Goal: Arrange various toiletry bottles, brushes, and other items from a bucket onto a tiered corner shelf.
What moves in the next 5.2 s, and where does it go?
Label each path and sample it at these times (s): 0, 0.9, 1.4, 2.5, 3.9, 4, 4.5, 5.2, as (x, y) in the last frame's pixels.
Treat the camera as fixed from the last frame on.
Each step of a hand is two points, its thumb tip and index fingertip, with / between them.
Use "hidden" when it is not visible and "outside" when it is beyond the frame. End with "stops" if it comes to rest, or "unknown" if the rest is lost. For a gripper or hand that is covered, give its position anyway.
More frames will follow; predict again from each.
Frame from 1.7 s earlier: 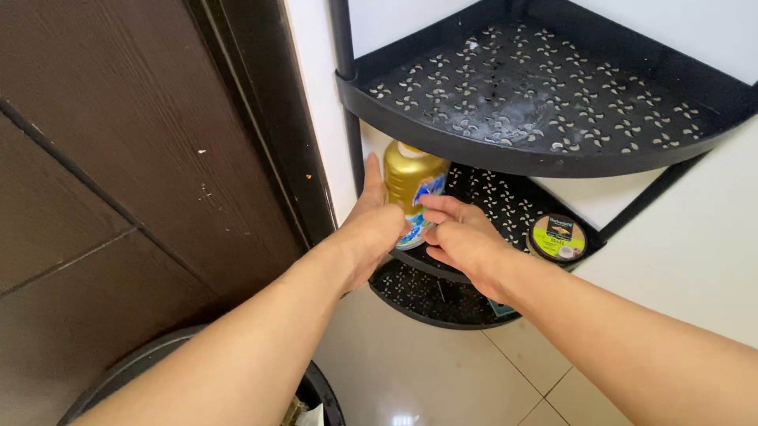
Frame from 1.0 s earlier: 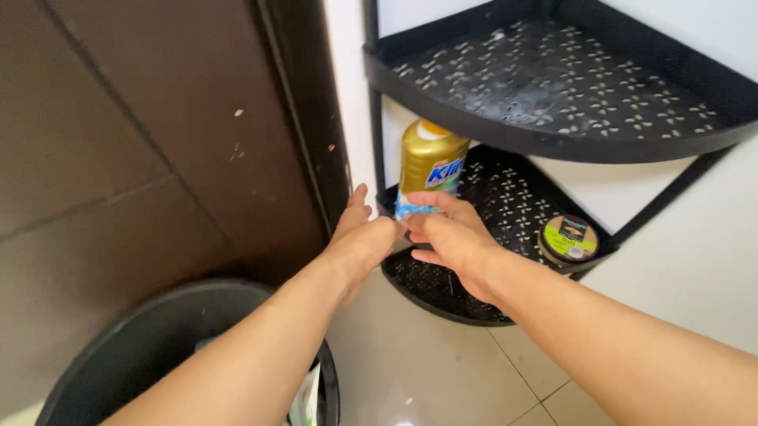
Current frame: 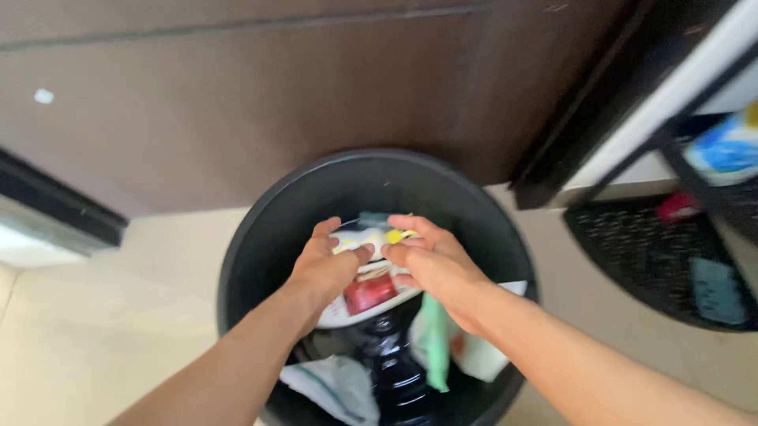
white bottle with red cap: (365, 296) (353, 267) (366, 266) (360, 251) outside outside outside outside
left hand: (368, 251)/(333, 221) (315, 290)/(295, 261) (333, 328)/(311, 289) (335, 283)/(312, 239) outside outside outside outside
right hand: (387, 249)/(387, 223) (341, 281)/(360, 256) (357, 290)/(374, 264) (362, 295)/(382, 219) outside outside outside outside

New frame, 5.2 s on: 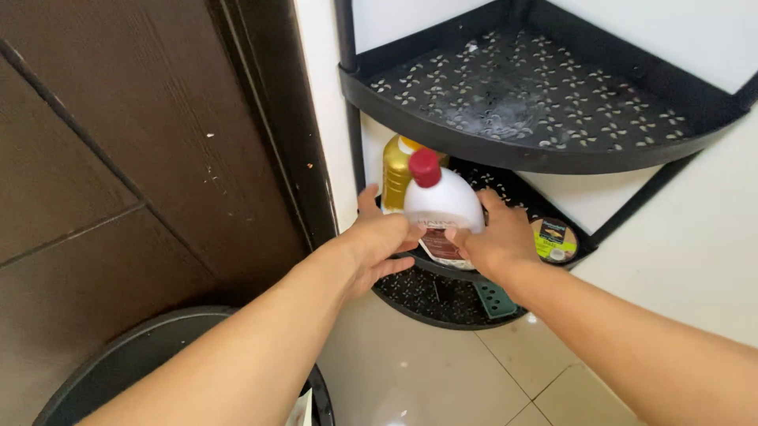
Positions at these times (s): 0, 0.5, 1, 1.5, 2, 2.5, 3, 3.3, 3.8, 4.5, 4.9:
gold detergent bottle: (397, 180) (397, 180) (397, 180) (397, 180) (397, 180) (397, 180) (397, 180) (397, 180) (427, 179) (431, 184) (435, 181)
white bottle with red cap: (443, 215) (452, 212) (477, 191) (486, 203) (476, 204) (482, 204) (484, 209) (478, 204) (469, 200) (469, 210) (455, 213)
left hand: (420, 230)/(375, 190) (411, 222)/(412, 198) (446, 198)/(445, 171) (451, 206)/(455, 174) (442, 210)/(434, 182) (463, 198)/(455, 166) (481, 208)/(473, 169) (474, 197)/(465, 165) (423, 200)/(398, 188) (423, 218)/(395, 192) (438, 216)/(437, 190)
right hand: (450, 233)/(474, 197) (465, 229)/(483, 194) (487, 200)/(511, 163) (488, 202)/(519, 171) (484, 203)/(500, 166) (470, 204)/(510, 190) (484, 192)/(508, 188) (471, 198)/(496, 187) (473, 206)/(494, 198) (468, 223)/(516, 173) (465, 230)/(501, 186)

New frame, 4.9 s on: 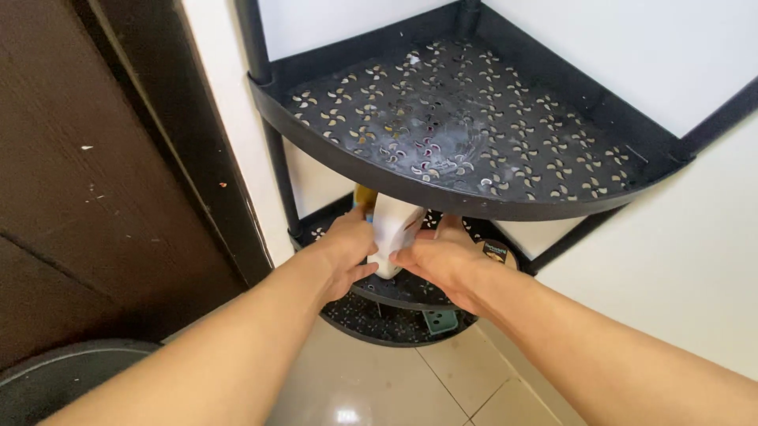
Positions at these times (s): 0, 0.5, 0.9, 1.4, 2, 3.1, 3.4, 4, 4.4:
white bottle with red cap: (394, 231) (373, 223) (348, 209) (340, 204) (291, 208) stops
left hand: (373, 239)/(374, 206) (372, 250)/(365, 222) (332, 220)/(324, 184) (331, 219)/(300, 187) (260, 257)/(229, 242) outside outside outside outside
right hand: (399, 256)/(442, 202) (375, 259)/(412, 194) (351, 254)/(368, 204) (354, 254)/(374, 196) (291, 257)/(323, 234) outside/(37, 419) outside outside/(109, 425) outside

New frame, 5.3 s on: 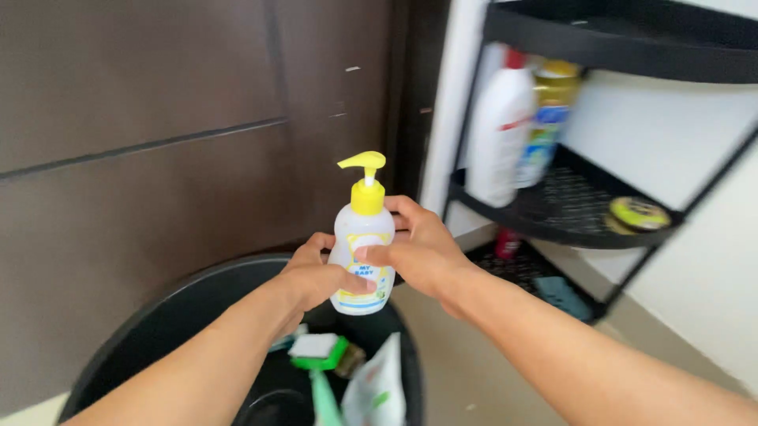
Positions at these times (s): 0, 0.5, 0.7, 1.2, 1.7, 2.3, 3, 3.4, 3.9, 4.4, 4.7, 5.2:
baby wash bottle with yellow pump: (362, 251) (540, 199) (558, 193) (556, 174) (545, 171) (543, 171) (552, 175) (594, 172) (601, 170) (608, 161) stops
left hand: (368, 289)/(340, 250) (527, 214)/(480, 198) (544, 199)/(504, 189) (502, 185)/(457, 173) (490, 179)/(456, 183) (498, 189)/(478, 193) (529, 181)/(524, 179) (578, 194)/(569, 176) (589, 200)/(580, 174) (567, 190)/(553, 182) (535, 177)/(520, 181) (395, 176)/(382, 187)
right hand: (361, 255)/(368, 212) (539, 198)/(542, 165) (558, 186)/(563, 161) (548, 162)/(554, 152) (540, 183)/(555, 155) (534, 195)/(560, 165) (543, 190)/(559, 173) (585, 185)/(598, 170) (602, 192)/(615, 170) (595, 193)/(608, 188) (549, 179)/(563, 177) (404, 192)/(418, 194)

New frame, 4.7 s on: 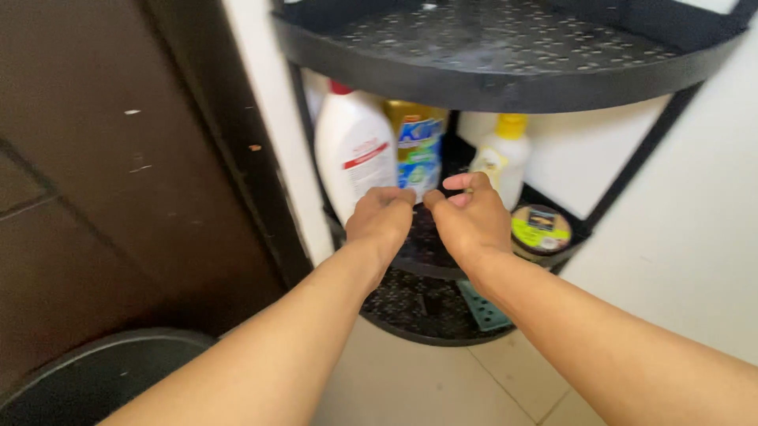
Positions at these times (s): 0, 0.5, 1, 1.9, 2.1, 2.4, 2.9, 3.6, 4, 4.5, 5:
green scrub brush with white bristles: hidden outside outside (201, 407) (200, 414) (197, 423) (153, 396) outside hidden hidden outside
brown wooden scrub brush: hidden outside outside outside (246, 423) outside (183, 423) (14, 406) hidden outside outside
left hand: (408, 195)/(400, 194) (190, 231)/(200, 234) (21, 384)/(20, 381) outside/(161, 382) outside/(153, 384) outside/(161, 419) outside/(168, 424) (77, 369)/(45, 313) outside outside outside
right hand: (427, 198)/(451, 187) (213, 248)/(244, 241) (110, 379)/(128, 359) (211, 425)/(199, 384) outside/(194, 400) outside/(187, 416) (157, 413)/(155, 376) outside/(33, 229) unknown

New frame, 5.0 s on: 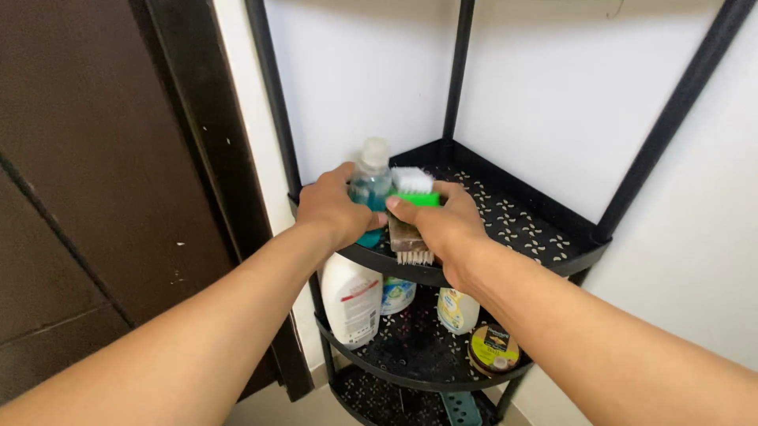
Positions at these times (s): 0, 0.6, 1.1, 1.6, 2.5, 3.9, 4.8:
small clear bottle of blue liquid: (371, 193) (378, 171) (374, 172) (374, 172) (374, 172) (374, 172) hidden
brown wooden scrub brush: (409, 238) (438, 234) (458, 228) (445, 209) (456, 195) hidden hidden
left hand: (383, 223)/(349, 168) (382, 200)/(343, 175) (418, 209)/(412, 173) (409, 231)/(410, 193) (427, 224)/(421, 191) (396, 215)/(390, 199) outside
right hand: (391, 202)/(425, 189) (436, 209)/(474, 185) (446, 212)/(461, 183) (442, 231)/(447, 193) (444, 224)/(465, 187) (418, 206)/(419, 192) outside

